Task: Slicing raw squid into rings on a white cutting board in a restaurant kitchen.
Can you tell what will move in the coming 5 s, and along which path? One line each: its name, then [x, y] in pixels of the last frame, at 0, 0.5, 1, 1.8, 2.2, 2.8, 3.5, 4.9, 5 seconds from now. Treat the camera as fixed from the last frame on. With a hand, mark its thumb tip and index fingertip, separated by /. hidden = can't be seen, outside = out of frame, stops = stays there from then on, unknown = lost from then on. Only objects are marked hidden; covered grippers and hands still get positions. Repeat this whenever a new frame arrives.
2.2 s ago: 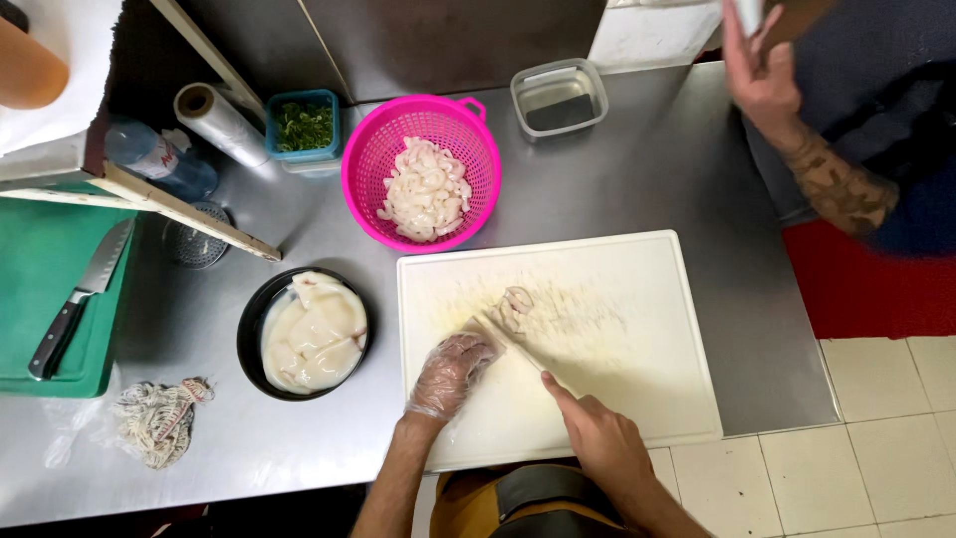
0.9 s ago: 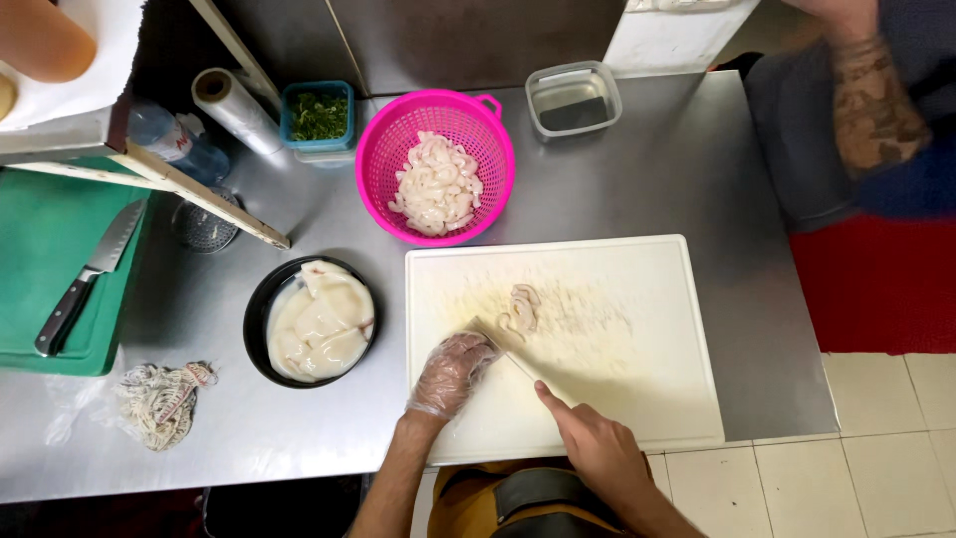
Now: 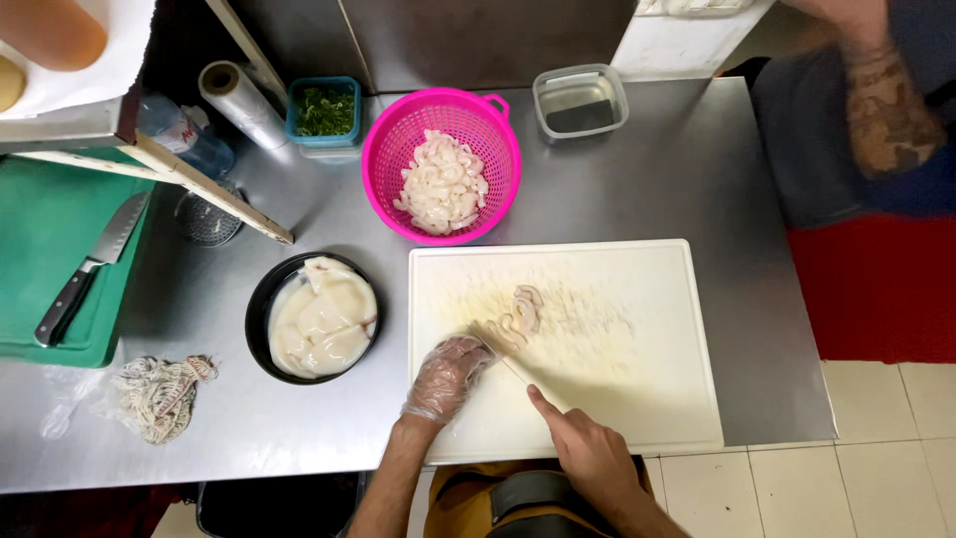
white-handled chef's knife: [523, 377] [544, 384] [506, 368] [531, 379] [503, 373] [538, 379] [545, 386] [524, 388] [502, 371]
raw squid piece: [474, 338] [474, 338] [471, 348] [474, 349] [468, 355] [469, 349] [481, 363] [470, 364] [470, 362]
left hand: [479, 363]/[491, 353] [478, 365]/[490, 356] [473, 370]/[488, 359] [464, 369]/[481, 362] [470, 372]/[486, 363] [467, 366]/[470, 358] [463, 418]/[467, 406] [469, 382]/[493, 366] [467, 385]/[493, 367]
right hand: [558, 431]/[532, 392] [585, 450]/[562, 411] [550, 426]/[522, 387] [569, 432]/[549, 389] [543, 430]/[516, 390] [575, 428]/[557, 385] [582, 434]/[559, 397] [569, 435]/[538, 400] [557, 426]/[527, 389]

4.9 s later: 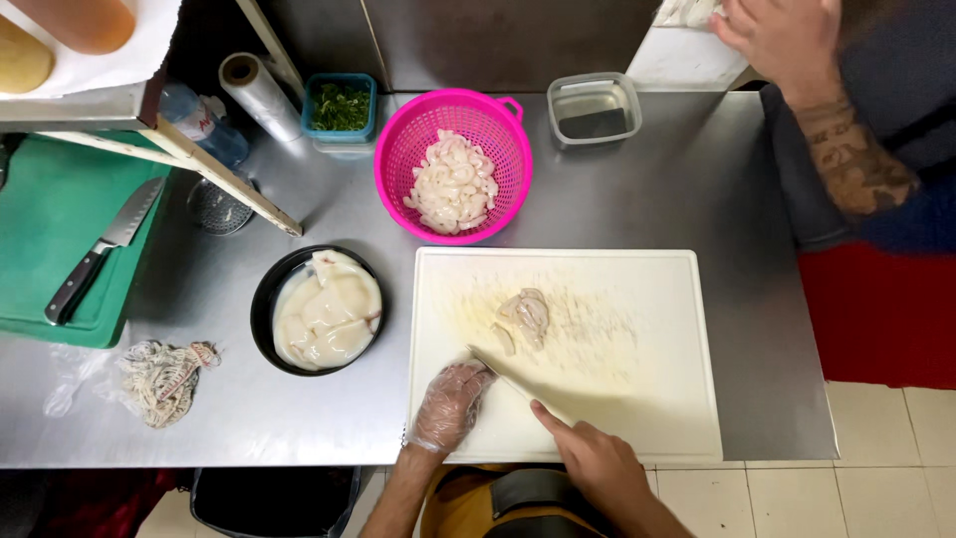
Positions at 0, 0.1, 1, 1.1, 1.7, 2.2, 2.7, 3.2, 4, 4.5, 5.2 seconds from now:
white-handled chef's knife: [524, 393] [503, 375] [541, 410] [542, 410] [513, 400] [519, 402] [532, 395] [623, 354] [622, 348] [624, 344] [613, 346]
bunch of sliced squid rings: [524, 315] [524, 315] [524, 315] [524, 315] [524, 315] [524, 315] [524, 315] [535, 308] [429, 152] [445, 181] [445, 181]
left hand: [470, 384]/[495, 369] [468, 387]/[494, 370] [464, 391]/[484, 377] [456, 391]/[477, 375] [459, 380]/[461, 373] [468, 379]/[469, 369] [448, 361]/[433, 334] [529, 312]/[532, 308] [453, 149]/[421, 160] [500, 302]/[494, 304] [298, 289]/[304, 290]
right hand: [567, 443]/[538, 406] [556, 433]/[528, 394] [583, 454]/[554, 420] [591, 460]/[563, 425] [554, 439]/[525, 408] [565, 445]/[535, 411] [585, 446]/[552, 406] [632, 389]/[638, 354] [634, 380]/[636, 342] [632, 379]/[638, 342] [620, 378]/[622, 342]

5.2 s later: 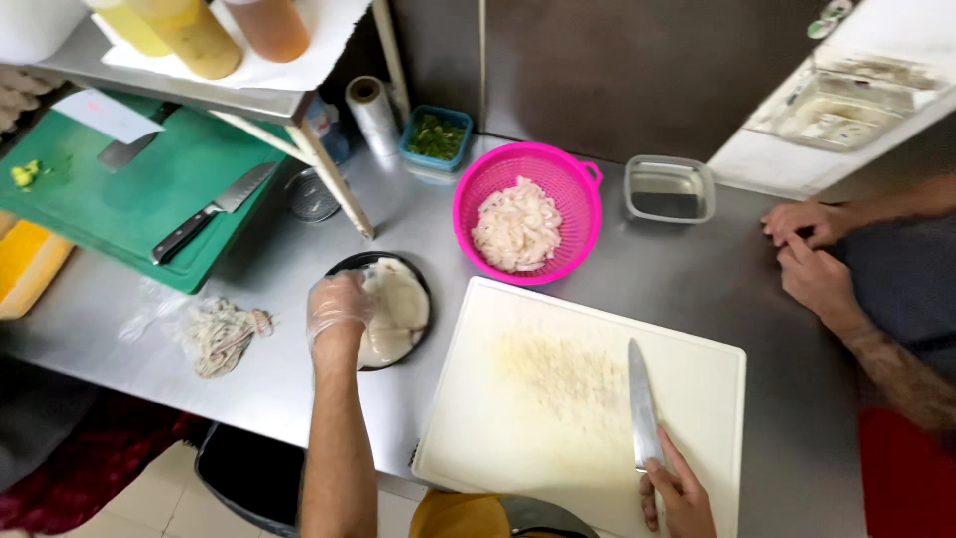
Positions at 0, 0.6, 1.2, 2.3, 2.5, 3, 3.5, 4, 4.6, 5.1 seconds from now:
white-handled chef's knife: [645, 426] [635, 424] [637, 419] [556, 436] [600, 410] [609, 413] [603, 406] [613, 414] [589, 388] [610, 413]
raw squid tube: [379, 303] [364, 311] [339, 253] [545, 380] [545, 381] [546, 381] [558, 372] stops
left hand: [365, 291]/[368, 294] [377, 323]/[381, 321] [348, 259]/[334, 250] [492, 418]/[518, 408] [498, 419]/[516, 412] [499, 418]/[511, 417] [556, 390]/[583, 379] [560, 386]/[587, 376] [560, 393]/[582, 385] [556, 394]/[575, 389]
right hand: [646, 460]/[655, 424] [642, 462]/[652, 426] [644, 460]/[654, 423] [571, 468]/[583, 479] [612, 446]/[618, 462] [624, 444]/[632, 452] [625, 450]/[623, 450] [630, 448]/[623, 437] [603, 431]/[604, 423] [631, 457]/[630, 454]

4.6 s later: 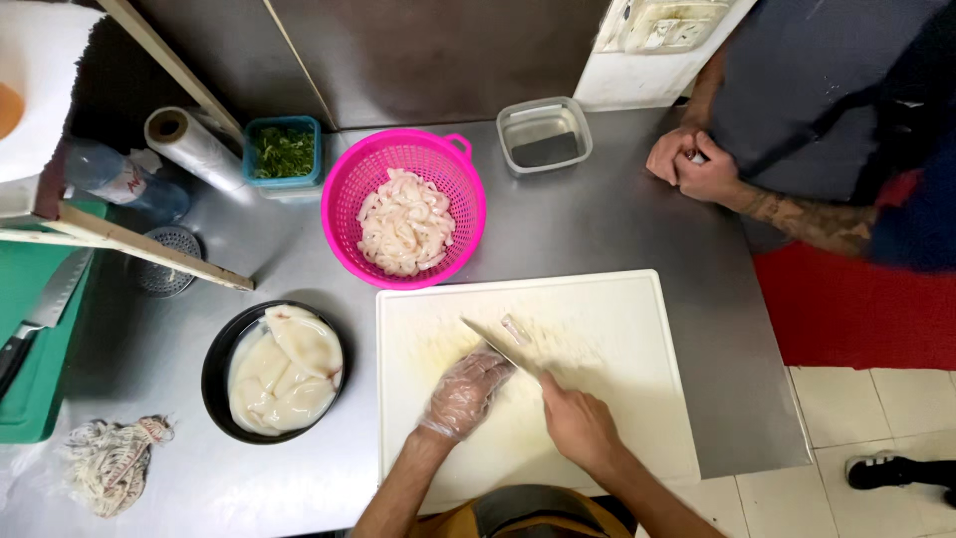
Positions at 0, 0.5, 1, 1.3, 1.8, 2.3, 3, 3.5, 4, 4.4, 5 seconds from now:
white-handled chef's knife: [523, 363] [548, 381] [558, 403] [550, 400] [562, 412] [534, 401] [532, 410] [558, 421] [518, 404] [523, 418] [525, 433]
raw squid tube: [491, 359] [489, 361] [484, 366] [484, 365] [478, 366] [475, 374] [469, 377] [469, 386] [464, 388] [462, 390] [453, 393]
left hand: [495, 381]/[513, 365] [491, 383]/[507, 373] [500, 383]/[507, 373] [497, 384]/[502, 376] [493, 384]/[503, 376] [484, 390]/[496, 383] [471, 396]/[490, 383] [472, 406]/[490, 395] [470, 406]/[490, 398] [462, 408]/[481, 394] [461, 414]/[471, 404]
right hand: [547, 401]/[546, 391] [578, 418]/[577, 413] [585, 440]/[585, 433] [576, 430]/[579, 429] [592, 461]/[592, 451] [565, 441]/[559, 432] [570, 455]/[562, 447] [587, 476]/[585, 466] [543, 444]/[535, 426] [553, 461]/[551, 454] [557, 474]/[562, 481]

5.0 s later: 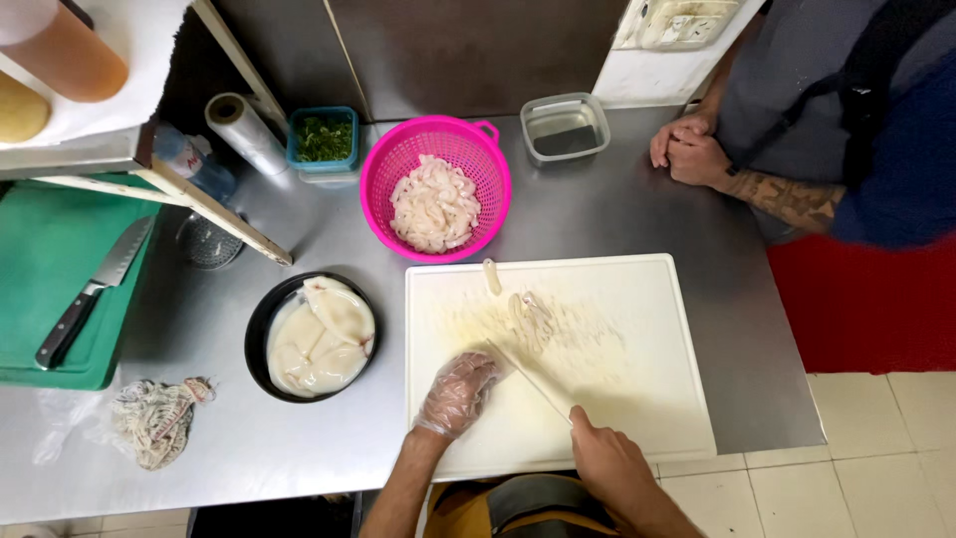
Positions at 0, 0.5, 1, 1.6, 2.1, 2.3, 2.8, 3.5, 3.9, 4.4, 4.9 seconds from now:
white-handled chef's knife: [548, 396] [561, 418] [517, 381] [539, 405] [505, 382] [549, 422] [615, 365] [616, 358] stops
bunch of sliced squid rings: [530, 318] [530, 318] [530, 318] [530, 318] [530, 318] [530, 318] [530, 318] [490, 362] [447, 219] [434, 212] [434, 212]
left hand: [487, 379]/[497, 370] [485, 382]/[502, 373] [487, 386]/[503, 380] [477, 392]/[483, 382] [486, 389]/[500, 380] [485, 374]/[476, 372] [483, 283]/[473, 266] [488, 363]/[493, 352] [474, 228]/[473, 193] [522, 390]/[513, 373] [475, 250]/[473, 240]
right hand: [580, 433]/[584, 440] [588, 461]/[594, 465] [550, 429]/[543, 415] [569, 444]/[570, 442] [536, 422]/[533, 415] [572, 455]/[578, 447] [604, 396]/[602, 401] [608, 389]/[602, 383] [604, 392]/[599, 388] stops

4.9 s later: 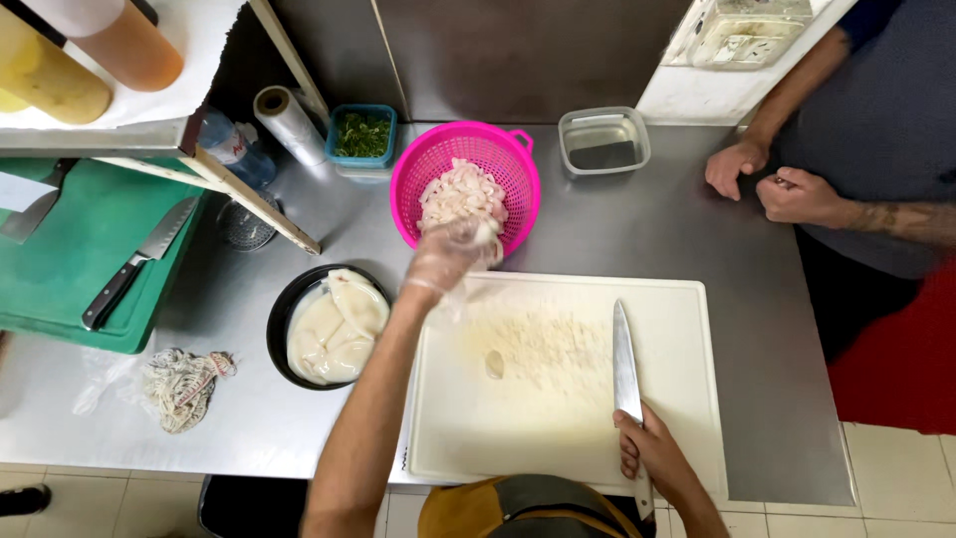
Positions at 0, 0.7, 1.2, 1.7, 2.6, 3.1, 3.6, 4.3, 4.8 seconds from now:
white-handled chef's knife: [626, 383] [626, 382] [626, 383] [619, 378] [621, 379] [538, 400] [583, 382] [611, 375] [584, 387]
raw squid tube: [327, 329] [327, 329] [327, 329] [336, 321] [473, 309] [529, 350] [525, 356] [520, 357] [515, 359]
left hand: [497, 258]/[496, 248] [484, 330]/[492, 307] [476, 284]/[477, 287] [339, 298]/[328, 307] [472, 313]/[460, 320] [492, 391]/[499, 381] [487, 394]/[494, 379] [491, 392]/[511, 384] [479, 404]/[485, 388]
right hand: [614, 417]/[611, 417] [614, 412]/[609, 411] [614, 416]/[611, 414] [612, 411]/[616, 419] [614, 411]/[609, 406] [557, 430]/[571, 443] [600, 416]/[594, 423] [617, 406]/[634, 424] [601, 419]/[610, 431]

